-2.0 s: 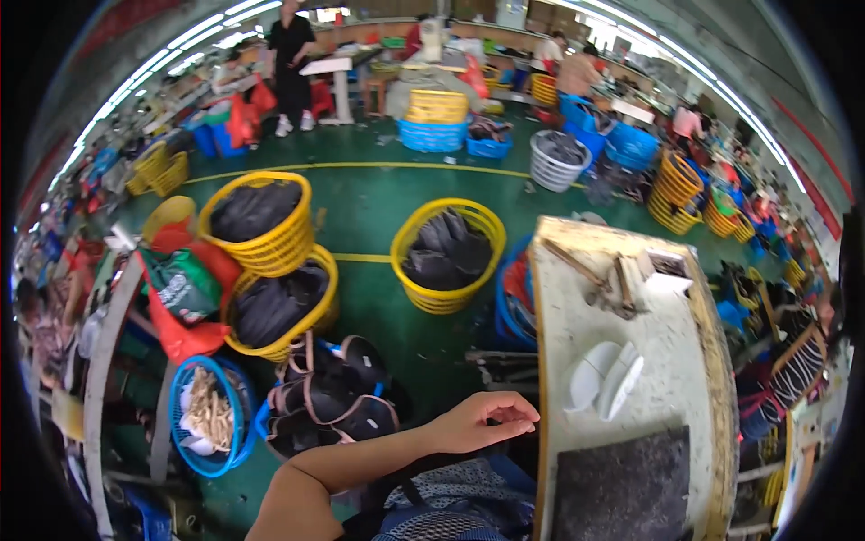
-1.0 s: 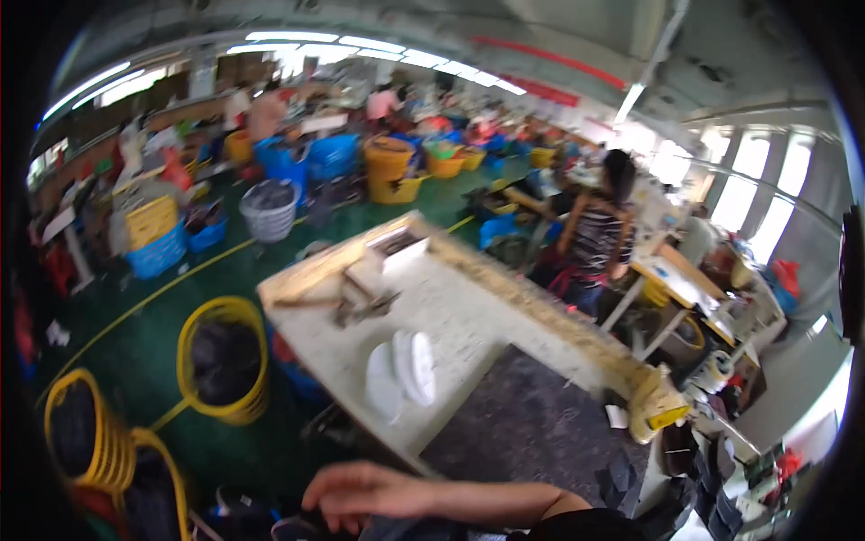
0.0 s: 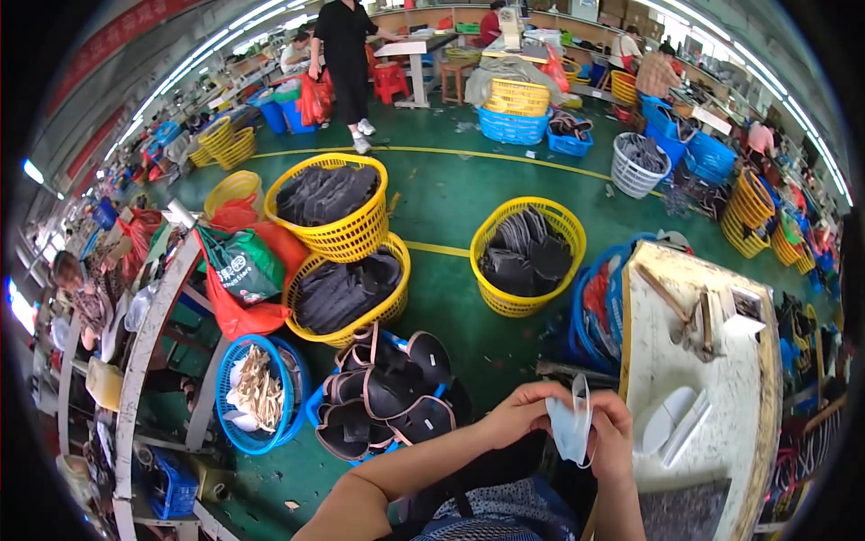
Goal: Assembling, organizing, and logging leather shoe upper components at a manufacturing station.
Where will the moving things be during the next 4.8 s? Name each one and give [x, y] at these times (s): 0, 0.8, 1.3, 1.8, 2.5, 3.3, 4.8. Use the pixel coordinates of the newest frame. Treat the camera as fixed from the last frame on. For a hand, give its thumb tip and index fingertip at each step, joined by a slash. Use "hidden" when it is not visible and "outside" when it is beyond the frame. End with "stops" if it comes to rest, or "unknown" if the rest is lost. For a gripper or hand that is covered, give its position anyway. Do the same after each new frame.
light blue face mask: [569, 427] hidden hidden [469, 394] hidden hidden hidden
left hand: [557, 402]/[572, 401] [403, 408]/[406, 403] [464, 313]/[463, 312] [465, 409]/[468, 407] [497, 435]/[502, 438] [446, 415]/[456, 421] outside
right hand: [586, 411]/[586, 402] outside outside outside outside outside outside

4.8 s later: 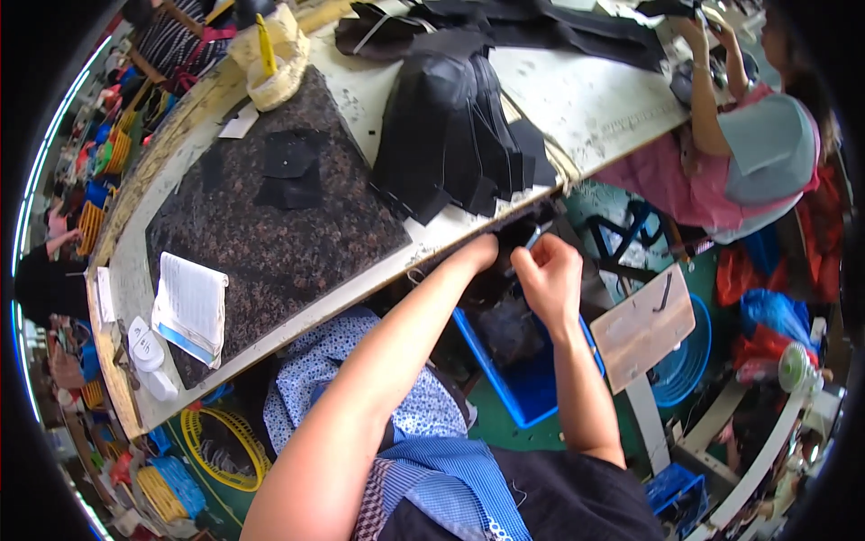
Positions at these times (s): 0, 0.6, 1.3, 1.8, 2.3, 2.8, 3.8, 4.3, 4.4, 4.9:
lilac pen: hidden hidden hidden [606, 263] [309, 214] [200, 285] [157, 274] [180, 290] [182, 292] [190, 285]
long black leather shoe upper: [443, 124] [443, 124] [443, 124] [445, 103] [176, 220] [158, 261] [155, 286] stops
left hand: [513, 246]/[512, 232] [521, 248]/[523, 249] [490, 292]/[490, 271] [425, 107]/[408, 59] [171, 242]/[174, 220] [165, 277]/[136, 249] [220, 339]/[197, 317] [220, 344]/[204, 322] stops
right hand: [519, 253]/[530, 264] [515, 252]/[529, 265] [503, 271]/[501, 260] [579, 234]/[571, 225] [285, 207]/[294, 202] [194, 287]/[197, 288] [131, 209]/[143, 275] [170, 292]/[183, 291] [174, 298]/[185, 295] [180, 300]/[199, 295]

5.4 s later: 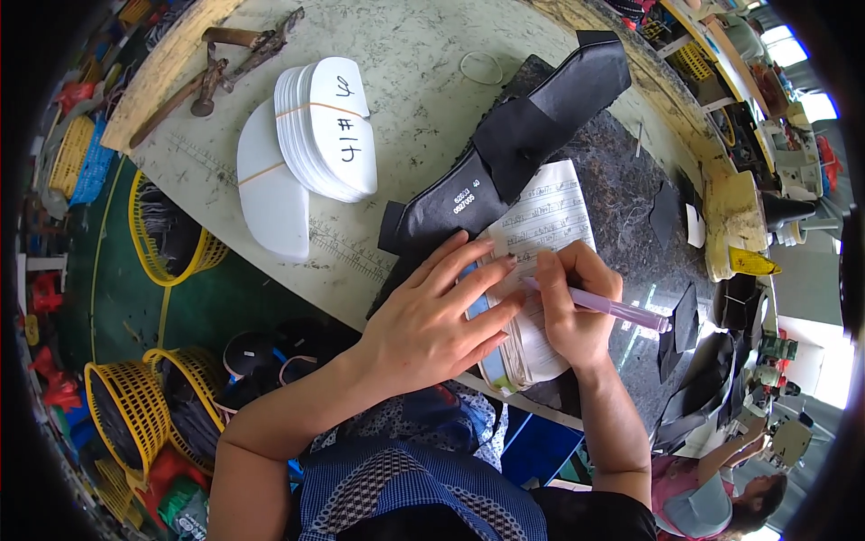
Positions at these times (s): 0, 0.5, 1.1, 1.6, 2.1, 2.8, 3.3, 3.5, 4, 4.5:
lilac pen: [597, 303] [597, 303] [601, 304] [602, 306] [631, 306] [615, 294] [616, 299] stops
right hand: [539, 258]/[549, 280] [546, 254]/[555, 279] [552, 251]/[562, 279] [554, 251]/[566, 280] [587, 252]/[586, 279] [572, 243]/[575, 272] [575, 245]/[578, 271] [570, 246]/[576, 274] [583, 246]/[585, 276] [583, 242]/[589, 274]

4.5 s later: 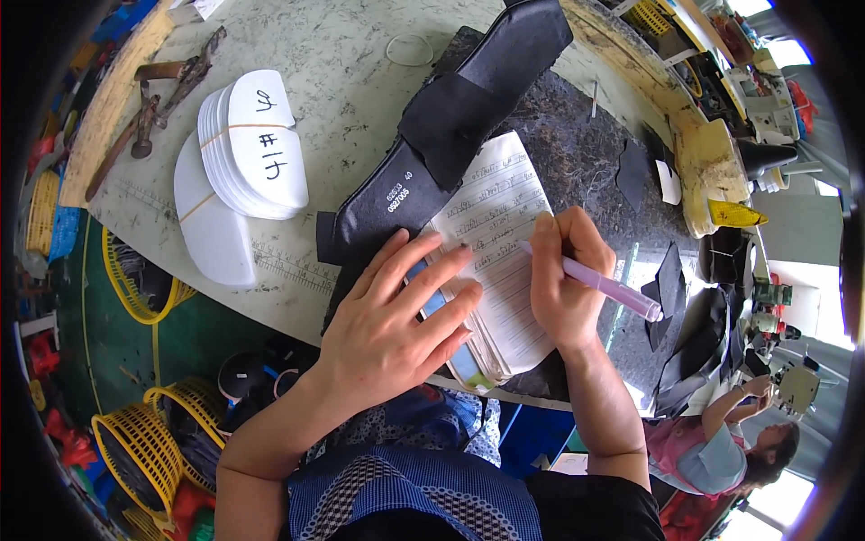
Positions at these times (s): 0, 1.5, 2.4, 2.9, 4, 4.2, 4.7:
lilac pen: [592, 279] [609, 259] [611, 257] [608, 256] [625, 251] stops
right hand: [543, 219]/[554, 253] [548, 212]/[557, 242] [557, 210]/[563, 242] [560, 208]/[564, 239] [580, 205]/[578, 234] [575, 204]/[575, 234] [583, 203]/[579, 234]

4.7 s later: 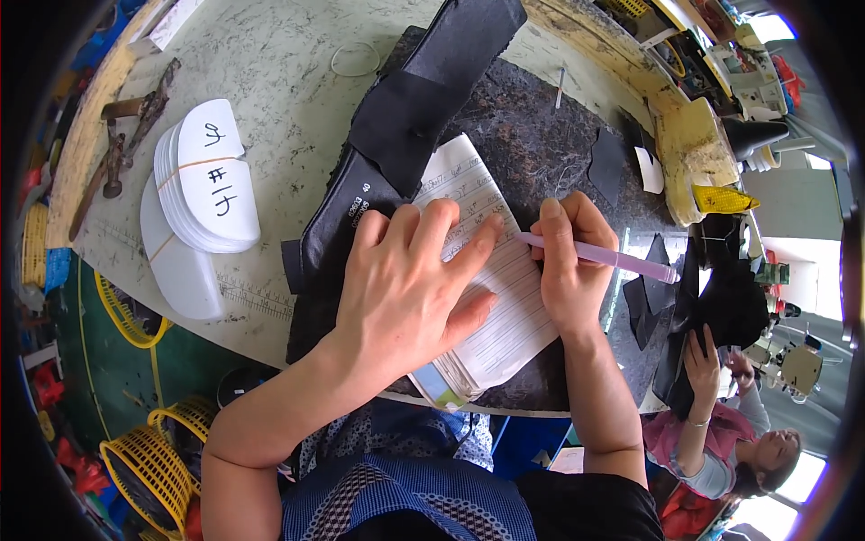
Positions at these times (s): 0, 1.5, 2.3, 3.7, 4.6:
worn lined notebook: [484, 272] [484, 272] [484, 272] [432, 320] [130, 359]
lilac pen: [596, 254] [601, 242] [596, 242] [717, 297] hidden
left hand: [483, 296]/[492, 227] [486, 276]/[500, 220] [485, 275]/[495, 224] [448, 381]/[434, 347] [146, 373]/[159, 330]
right hand: [547, 203]/[545, 237] [534, 191]/[537, 231] [526, 194]/[532, 234] [694, 289]/[692, 275] [169, 290]/[193, 259]

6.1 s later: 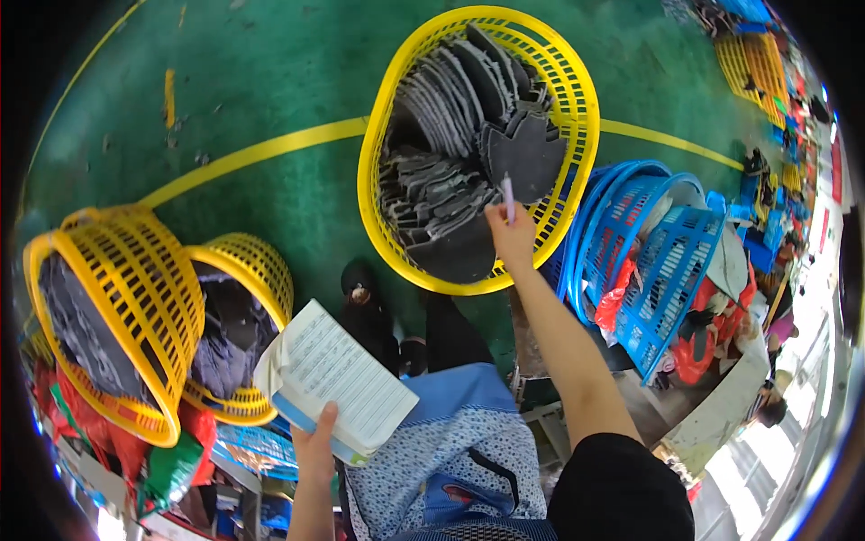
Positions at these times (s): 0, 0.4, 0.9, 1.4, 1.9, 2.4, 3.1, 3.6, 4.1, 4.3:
worn lined notebook: [334, 383] [354, 261] [401, 196] [439, 243] [517, 296] [521, 299] [528, 300] [524, 293] stops
lilac pen: [508, 199] [519, 139] [624, 182] [596, 227] [567, 337] [548, 349] [548, 348] [558, 340] [550, 341] [550, 344]
black leather piece with grey fleece backing: [522, 157] [525, 147] [540, 169] [496, 164] stops
left hand: [331, 406]/[311, 386] [349, 286]/[329, 263] [388, 214]/[378, 190] [427, 263]/[425, 241] [508, 315]/[512, 302] [507, 307]/[510, 306] [512, 309]/[517, 307] [509, 299]/[510, 299] [508, 302]/[511, 297] [507, 311]/[511, 297]
right hand: [486, 209]/[495, 217] [516, 152]/[527, 152] [596, 180]/[589, 161] [593, 208]/[574, 205] [556, 313]/[551, 309] [532, 315]/[530, 326] [538, 317]/[533, 328] [549, 313]/[539, 320] [538, 305]/[535, 314] [533, 304]/[533, 321]

